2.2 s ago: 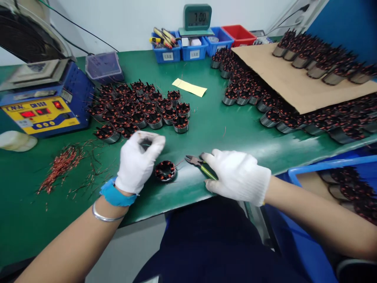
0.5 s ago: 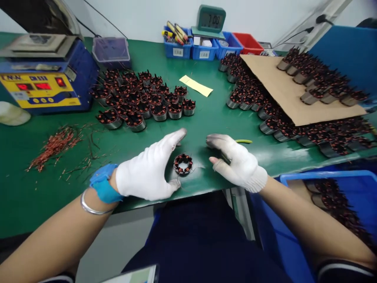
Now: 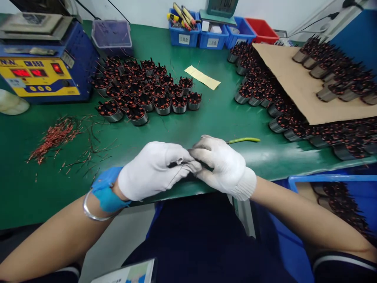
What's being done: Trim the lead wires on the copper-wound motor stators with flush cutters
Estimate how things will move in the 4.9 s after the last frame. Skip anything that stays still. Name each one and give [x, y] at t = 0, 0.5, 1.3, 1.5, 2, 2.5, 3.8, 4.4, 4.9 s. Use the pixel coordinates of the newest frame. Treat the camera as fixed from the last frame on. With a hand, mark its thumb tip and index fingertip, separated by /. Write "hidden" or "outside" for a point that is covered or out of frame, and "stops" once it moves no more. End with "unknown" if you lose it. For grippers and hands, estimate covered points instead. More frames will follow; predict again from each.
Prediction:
left hand: [190, 171]/[195, 171] [199, 167]/[189, 141] [197, 174]/[184, 123] [195, 175]/[187, 125] [192, 174]/[191, 127] [195, 176]/[192, 154] [201, 170]/[194, 153] [197, 164]/[196, 157] [196, 164]/[198, 158]
right hand: [193, 168]/[188, 160] [205, 157]/[202, 160] [192, 155]/[190, 154] [197, 148]/[199, 152] [202, 154]/[204, 155] [205, 160]/[205, 162] [203, 166]/[199, 163] [205, 148]/[203, 147] [205, 167]/[198, 168]

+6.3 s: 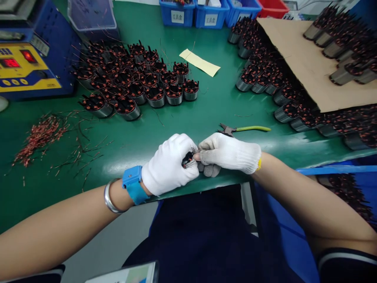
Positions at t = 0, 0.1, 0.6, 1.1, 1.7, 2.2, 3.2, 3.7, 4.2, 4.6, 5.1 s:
green-handled flush cutters: [234, 130] [234, 130] [234, 130] [234, 130] [234, 130] [234, 130] [232, 133] [231, 134] [210, 157] [202, 159] [202, 159]
copper-wound motor stator: [188, 160] [189, 159] [189, 155] [198, 166] [197, 162] [188, 160] [180, 156] [173, 146] stops
left hand: [191, 161]/[194, 157] [191, 161]/[194, 155] [180, 128]/[188, 135] [197, 193]/[191, 194] [201, 210]/[206, 191] [195, 164]/[194, 145] [188, 159]/[185, 151] [181, 146]/[180, 147] [184, 145]/[182, 147] [185, 146]/[182, 149] [185, 146]/[181, 150]
right hand: [190, 163]/[201, 166] [191, 162]/[201, 166] [203, 156]/[203, 160] [210, 156]/[212, 157] [208, 155]/[209, 160] [202, 154]/[204, 161] [244, 159]/[252, 118] [244, 147]/[245, 139] [223, 189]/[201, 163] [210, 187]/[203, 172] [212, 190]/[205, 174]

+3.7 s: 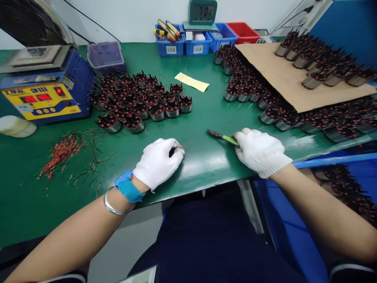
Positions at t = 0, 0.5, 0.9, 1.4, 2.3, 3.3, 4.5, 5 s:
green-handled flush cutters: [224, 138] [205, 157] [198, 159] [198, 159] [200, 148] [200, 148] [200, 148] [263, 122]
copper-wound motor stator: [174, 152] [173, 152] [174, 152] [173, 152] [166, 159] hidden hidden hidden
left hand: [181, 150]/[180, 152] [183, 149]/[182, 152] [184, 150]/[182, 153] [184, 150]/[181, 154] [151, 118]/[151, 116] [169, 130]/[169, 126] [167, 127]/[165, 124] [233, 162]/[230, 130]
right hand: [237, 148]/[237, 141] [217, 181]/[199, 163] [206, 180]/[201, 171] [208, 182]/[202, 172] [172, 180]/[163, 156] unknown

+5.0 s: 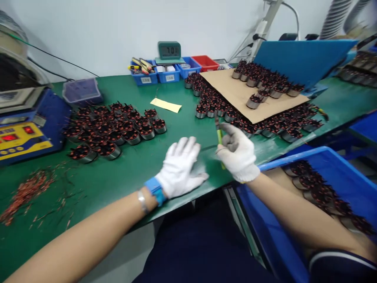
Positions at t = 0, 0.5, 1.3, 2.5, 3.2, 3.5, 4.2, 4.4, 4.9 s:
green-handled flush cutters: [220, 137] [209, 137] [203, 147] [202, 144] stops
copper-wound motor stator: [110, 150] [110, 150] [104, 156] [172, 179] [174, 181] [174, 181] [166, 179] [169, 179] [172, 180]
left hand: [206, 174]/[199, 146] [188, 150]/[163, 137] [115, 155]/[108, 156] [180, 186]/[165, 149] [186, 187]/[177, 155] [186, 187]/[180, 157] [180, 184]/[163, 151] [179, 185]/[158, 147] [181, 188]/[156, 143]
right hand: [218, 147]/[220, 124] [210, 156]/[210, 132] [203, 160]/[200, 144] [187, 181]/[189, 181] [181, 170]/[182, 171] [180, 170]/[187, 174] [186, 163]/[191, 166] [180, 170]/[180, 173] [177, 168]/[180, 171]

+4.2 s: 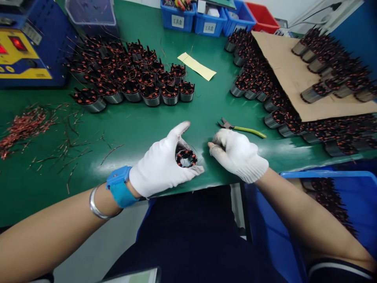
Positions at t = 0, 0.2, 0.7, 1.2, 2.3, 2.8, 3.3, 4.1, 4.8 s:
left hand: [201, 168]/[188, 123] [200, 169]/[185, 116] [202, 173]/[185, 110] [192, 173]/[187, 118] [173, 142]/[175, 133] [161, 122]/[159, 125] [198, 171]/[198, 154] [197, 164]/[197, 157] [194, 161]/[196, 159]
right hand: [210, 145]/[213, 150] [202, 152]/[200, 154] [201, 148]/[201, 152] [197, 190]/[194, 138] [201, 166]/[198, 167] [202, 164]/[199, 168] [204, 162]/[205, 166] [208, 147]/[208, 145] [206, 158]/[205, 116]

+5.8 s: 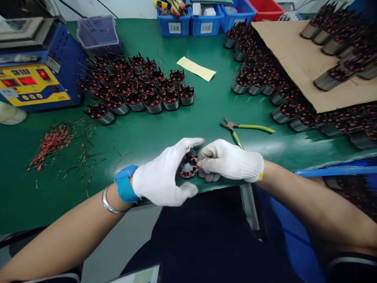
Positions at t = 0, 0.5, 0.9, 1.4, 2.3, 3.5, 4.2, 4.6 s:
green-handled flush cutters: [234, 128] [234, 128] [234, 128] [234, 128] [234, 128] [218, 146] [197, 157] [199, 151]
copper-wound motor stator: [188, 165] [188, 157] [191, 167] [190, 167] [185, 161] [172, 147] [170, 147] [160, 157]
left hand: [190, 183]/[203, 142] [189, 157]/[195, 146] [186, 183]/[175, 172] [190, 202]/[189, 193] [195, 171]/[189, 148] [181, 145]/[180, 146] [179, 148]/[179, 149] [144, 111]/[151, 113]
right hand: [198, 167]/[202, 173] [201, 165]/[204, 168] [206, 164]/[213, 170] [204, 165]/[209, 169] [207, 161]/[205, 162] [220, 166]/[206, 148] [200, 177]/[193, 167] [193, 167]/[195, 138]

